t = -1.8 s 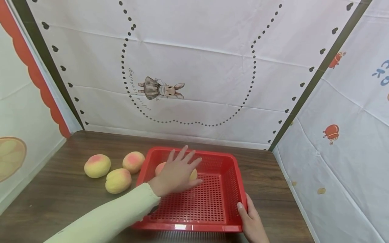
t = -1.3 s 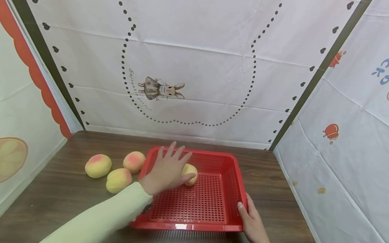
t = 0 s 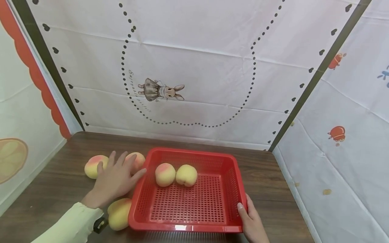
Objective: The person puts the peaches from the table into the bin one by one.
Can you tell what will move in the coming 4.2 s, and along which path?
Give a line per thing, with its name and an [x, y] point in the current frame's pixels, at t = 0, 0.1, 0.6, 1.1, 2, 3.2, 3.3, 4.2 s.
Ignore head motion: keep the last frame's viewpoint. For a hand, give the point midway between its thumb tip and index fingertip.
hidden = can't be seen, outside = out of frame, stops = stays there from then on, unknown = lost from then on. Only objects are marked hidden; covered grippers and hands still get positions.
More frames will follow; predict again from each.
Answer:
yellow-pink peach: [120, 214] [120, 214] [120, 214] [120, 214] [120, 214] [104, 236] [103, 237] [102, 239]
left hand: [136, 162] [133, 164] [124, 173] [125, 177] [122, 181] [112, 179] [111, 179] [108, 181]

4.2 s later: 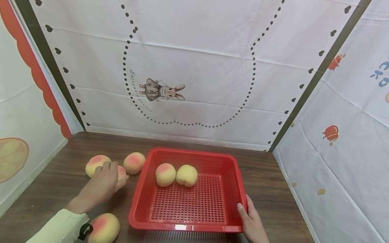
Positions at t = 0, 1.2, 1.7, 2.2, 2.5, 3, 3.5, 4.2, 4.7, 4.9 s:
yellow-pink peach: [119, 177] [121, 169] [122, 167] [131, 166] [139, 164] [157, 164] [180, 167] [198, 166] [212, 174] [218, 176]
left hand: [110, 178] [111, 169] [111, 166] [123, 164] [135, 163] [151, 162] [172, 165] [192, 165] [206, 174] [210, 174]

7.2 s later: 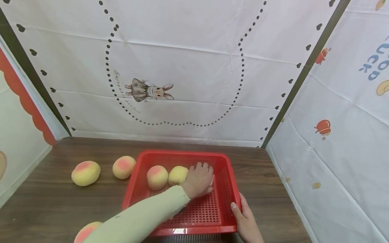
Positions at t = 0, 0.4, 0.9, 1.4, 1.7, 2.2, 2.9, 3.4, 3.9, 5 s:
yellow-pink peach: [86, 173] [86, 173] [86, 173] [86, 173] [86, 173] [86, 173] [91, 169] [92, 168] [88, 166] [97, 153]
left hand: [203, 178] [202, 173] [196, 170] [171, 154] [147, 146] [100, 148] [89, 163] [87, 165] [82, 163] [93, 150]

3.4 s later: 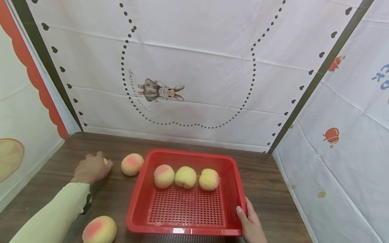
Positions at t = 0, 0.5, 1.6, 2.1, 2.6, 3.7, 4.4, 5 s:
yellow-pink peach: [103, 163] [100, 162] [110, 149] [128, 149] [150, 156] [173, 179] [174, 193] [170, 200]
left hand: [97, 160] [93, 158] [105, 146] [125, 147] [146, 152] [172, 175] [172, 193] [168, 203]

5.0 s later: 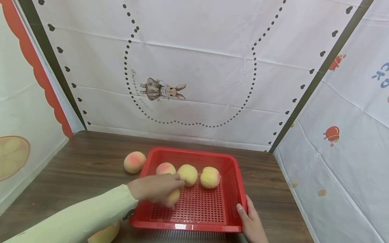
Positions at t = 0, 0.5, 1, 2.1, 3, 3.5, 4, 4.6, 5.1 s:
yellow-pink peach: [171, 196] [167, 202] [166, 206] stops
left hand: [169, 199] [165, 201] [167, 206] [169, 210] [182, 181] [165, 156] [142, 142] [139, 151] [139, 158]

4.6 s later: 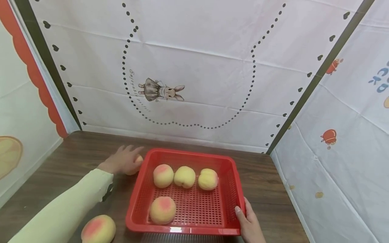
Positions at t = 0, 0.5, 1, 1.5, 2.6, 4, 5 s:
yellow-pink peach: [136, 162] [137, 162] [134, 159] [131, 148] [163, 153] [201, 180] [196, 204]
left hand: [136, 153] [136, 159] [130, 157] [127, 149] [160, 153] [200, 181] [193, 201]

